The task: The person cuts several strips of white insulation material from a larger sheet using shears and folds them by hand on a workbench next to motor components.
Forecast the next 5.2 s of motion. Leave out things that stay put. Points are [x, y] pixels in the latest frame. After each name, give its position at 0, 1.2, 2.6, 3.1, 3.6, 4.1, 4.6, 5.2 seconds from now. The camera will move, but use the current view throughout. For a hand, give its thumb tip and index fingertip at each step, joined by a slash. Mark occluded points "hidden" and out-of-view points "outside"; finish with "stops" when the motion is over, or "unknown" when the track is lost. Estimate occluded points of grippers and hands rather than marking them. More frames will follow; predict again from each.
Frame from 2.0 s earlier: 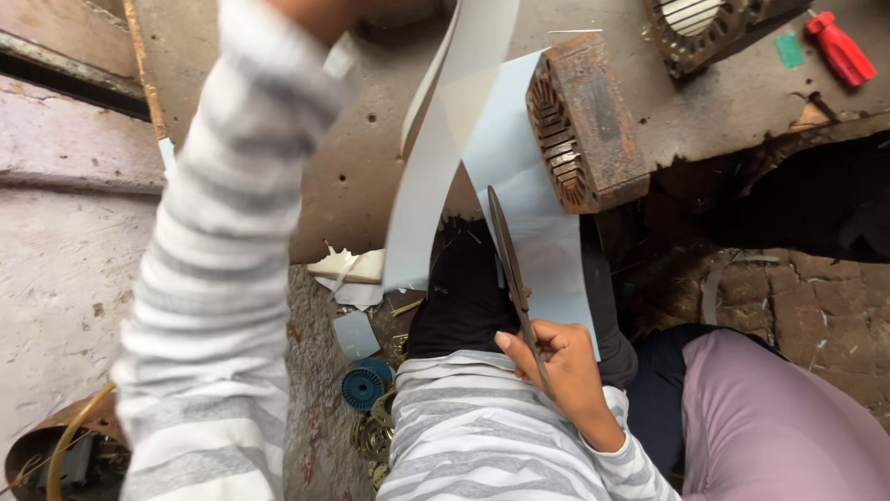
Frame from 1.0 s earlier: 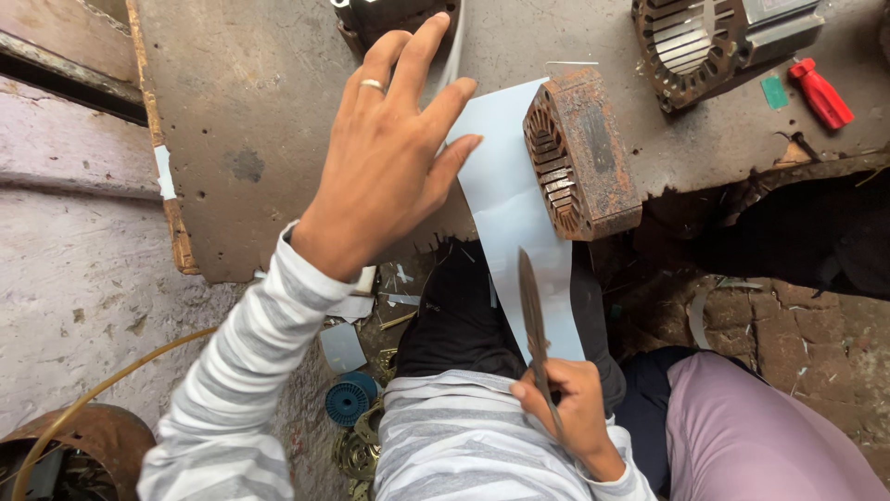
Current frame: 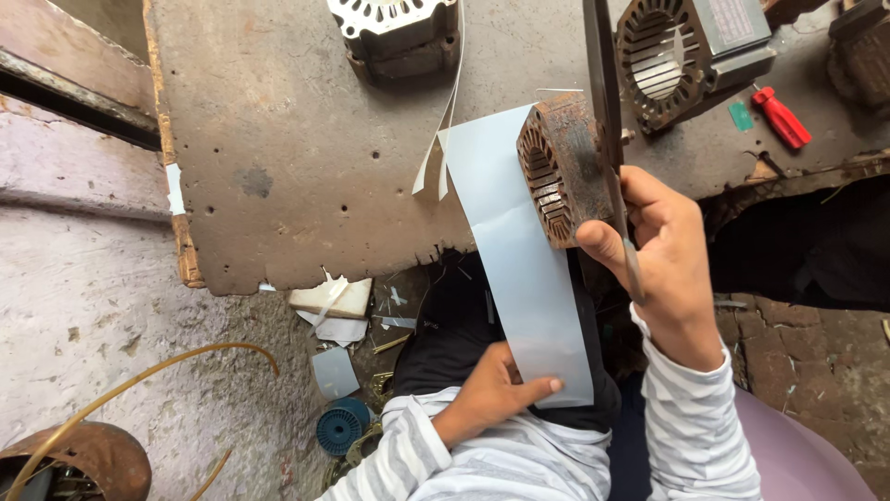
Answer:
large metal shears: [612, 153] [670, 135] [633, 367] [616, 370] [604, 361] [574, 385] [554, 381] [550, 372]
rusty motor stator core: [567, 170] [621, 126] [632, 157] stops
wide bluish-white insulation sheet: [520, 253] [520, 246] [537, 218] [585, 81] [626, 28] [522, 165] [515, 183] [523, 198]
left hand: [556, 384]/[559, 362] [534, 351]/[508, 288] [540, 366]/[463, 271] [561, 148]/[566, 41] [593, 6]/outside [539, 293]/[541, 259] [534, 301]/[532, 269] [533, 319]/[533, 300]
right hand: [583, 231]/[575, 184] [617, 183]/[636, 164] [584, 446]/[585, 415] [592, 438]/[578, 420] [577, 421]/[567, 412] [574, 463]/[548, 434] [557, 458]/[530, 436] [548, 441]/[532, 428]

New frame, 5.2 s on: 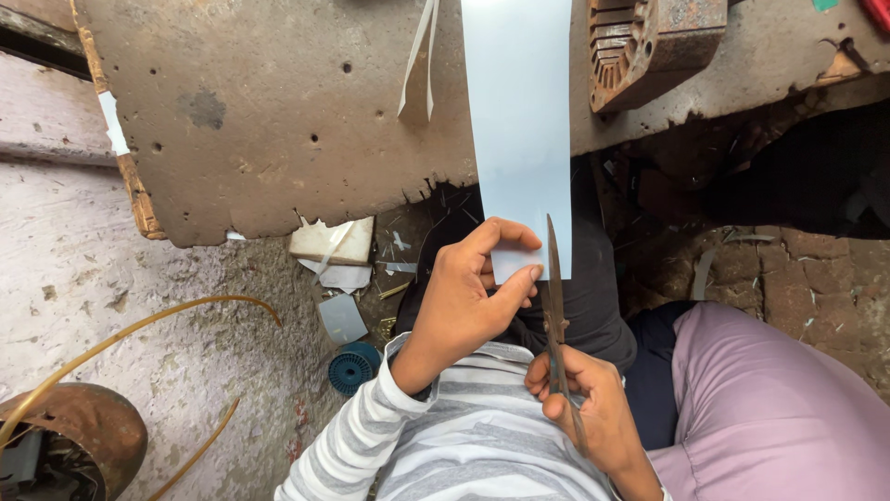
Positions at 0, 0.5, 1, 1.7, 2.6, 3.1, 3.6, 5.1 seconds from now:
wide bluish-white insulation sheet: [520, 125] [522, 128] [522, 123] [520, 125] [524, 130] [526, 137] [536, 158] [530, 170]
left hand: [534, 271]/[534, 249] [537, 271]/[537, 248] [537, 272]/[537, 251] [535, 273]/[533, 249] [541, 278]/[540, 254] [540, 276]/[539, 261] [548, 300]/[549, 289] [539, 261]/[541, 253]
right hand: [550, 403]/[536, 385] [550, 404]/[540, 386] [548, 402]/[543, 390] [549, 402]/[547, 392] [530, 396]/[549, 396] [541, 403]/[549, 401] [541, 398]/[550, 400] [529, 384]/[540, 395]

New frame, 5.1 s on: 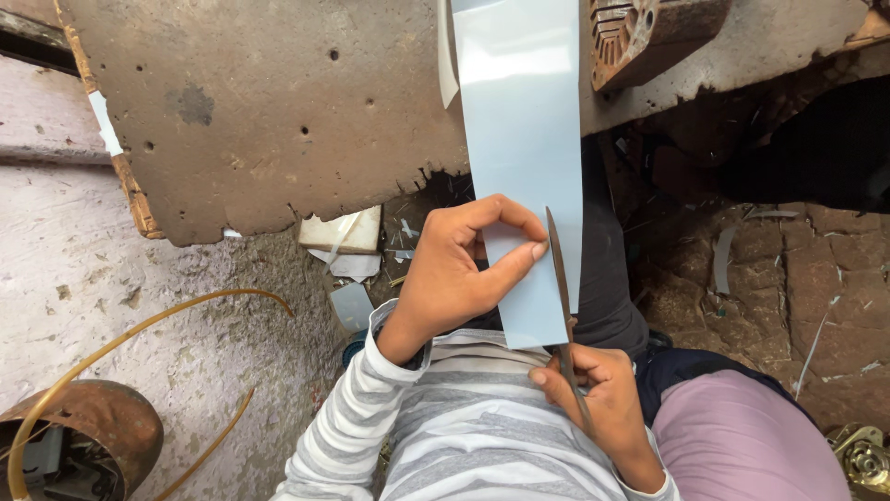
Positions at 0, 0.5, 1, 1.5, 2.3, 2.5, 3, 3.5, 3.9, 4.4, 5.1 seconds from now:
large metal shears: [563, 306] [572, 297] [565, 301] [568, 290] [572, 275] [571, 277] [564, 280] [566, 275] [567, 269] [568, 266] [568, 257]
wide bluish-white insulation sheet: [524, 153] [533, 170] [529, 167] [534, 181] [538, 191] [538, 193] [533, 177] [533, 193] [531, 187] [530, 203] [524, 204]
left hand: [536, 249]/[538, 240] [547, 279]/[548, 269] [537, 258]/[539, 246] [545, 282]/[551, 275] [546, 280]/[552, 273] [546, 284]/[552, 277] [541, 244]/[542, 229] [543, 275]/[548, 265] [543, 262]/[549, 236] [533, 245]/[507, 126] [537, 259]/[511, 130]
right hand: [533, 373]/[545, 384] [538, 367]/[540, 362] [536, 370]/[537, 372] [535, 373]/[538, 354] [542, 365]/[541, 351] [542, 364]/[540, 351] [537, 365]/[541, 356] [538, 364]/[538, 346] [535, 356]/[538, 344] [535, 361]/[535, 343] [531, 337]/[537, 330]

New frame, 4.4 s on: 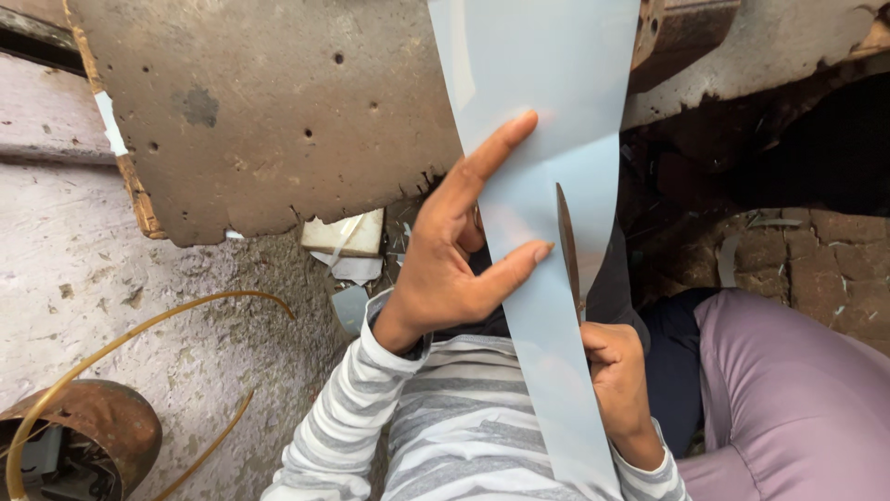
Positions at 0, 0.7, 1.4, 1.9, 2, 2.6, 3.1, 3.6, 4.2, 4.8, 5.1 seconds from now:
large metal shears: [573, 271] [573, 263] [577, 252] [572, 247] [572, 247] [583, 232] [583, 232] [586, 227] [605, 243] [667, 294] [618, 288]
wide bluish-white insulation sheet: [537, 209] [530, 210] [530, 219] [525, 221] [525, 225] [537, 254] [535, 260] [534, 266] [508, 260] [457, 216] [425, 201]
left hand: [540, 250]/[515, 133] [543, 264]/[518, 137] [537, 246]/[496, 109] [535, 250]/[496, 101] [536, 252]/[495, 112] [550, 287]/[504, 153] unknown
right hand: [540, 366]/[540, 347] [535, 342]/[542, 335] [538, 330]/[537, 314] [534, 324]/[542, 318] [532, 326]/[541, 317] [536, 320]/[540, 296] [539, 316]/[540, 295] [538, 311]/[541, 292] [550, 295]/[556, 288] [602, 358]/[595, 315] [560, 344]/[573, 352]

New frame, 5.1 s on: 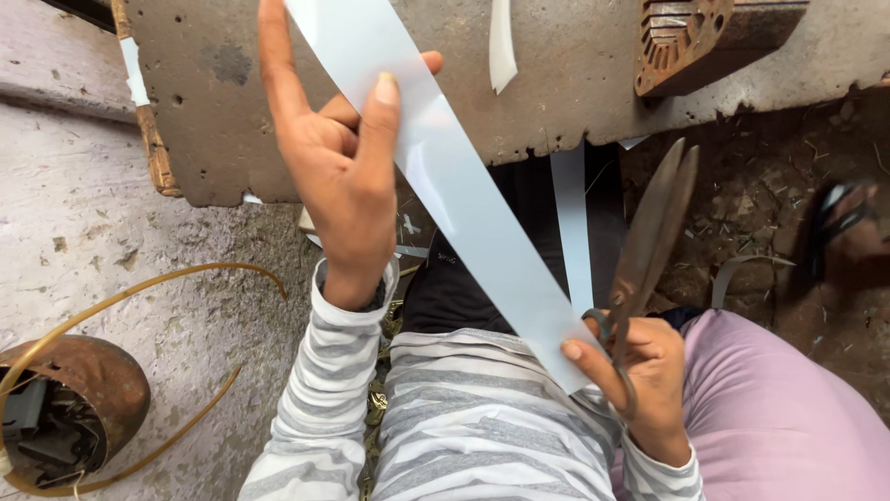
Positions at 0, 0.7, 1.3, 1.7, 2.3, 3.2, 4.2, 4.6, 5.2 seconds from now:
large metal shears: [626, 295] [547, 315] [534, 303] [779, 222] [780, 73] stops
wide bluish-white insulation sheet: [452, 188] [439, 177] [426, 193] [389, 222] [556, 192] [610, 150] [291, 249] [185, 189] [208, 232]
narrow white insulation strips: [501, 46] [501, 46] [501, 46] [501, 46] [501, 46] [501, 46] outside [270, 234] [305, 266]
left hand: [385, 84]/[266, 1] [386, 68]/[417, 39] [383, 67]/[405, 37] [462, 181]/[452, 110] [541, 235]/[526, 181] [388, 326]/[353, 252] [425, 210]/[440, 187] [425, 196]/[449, 178] [400, 207]/[442, 179]
right hand: [565, 346]/[577, 354] [513, 365]/[542, 382] [507, 355]/[517, 360] [675, 270]/[703, 250] [829, 122]/outside [839, 204]/[841, 188] [500, 87]/[494, 83] [499, 206]/[485, 196] [528, 190]/[531, 140]

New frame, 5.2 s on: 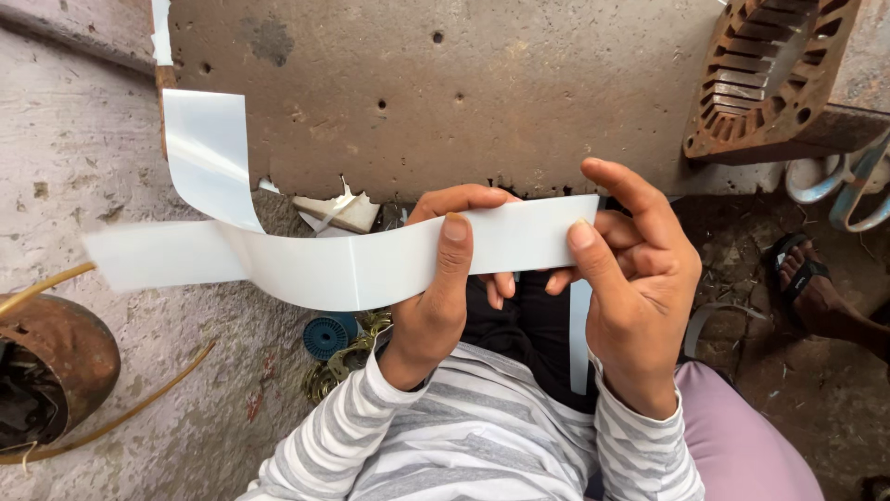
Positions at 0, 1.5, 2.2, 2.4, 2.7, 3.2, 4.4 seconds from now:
wide bluish-white insulation sheet: [243, 216] [284, 210] [289, 209] [290, 212] [283, 208] [296, 205] [403, 216]
narrow white insulation strips: [348, 271] [387, 284] [393, 281] [390, 283] [390, 283] [397, 275] [461, 231]
left hand: [453, 224]/[492, 199] [540, 250]/[536, 203] [545, 246]/[539, 202] [547, 246]/[538, 201] [548, 243]/[541, 199] [499, 221]/[523, 210] [597, 247]/[602, 174]
right hand: [579, 226]/[588, 175] [593, 234]/[581, 193] [597, 237]/[595, 197] [594, 246]/[594, 196] [595, 243]/[594, 193] [603, 247]/[600, 232] [634, 218]/[631, 208]

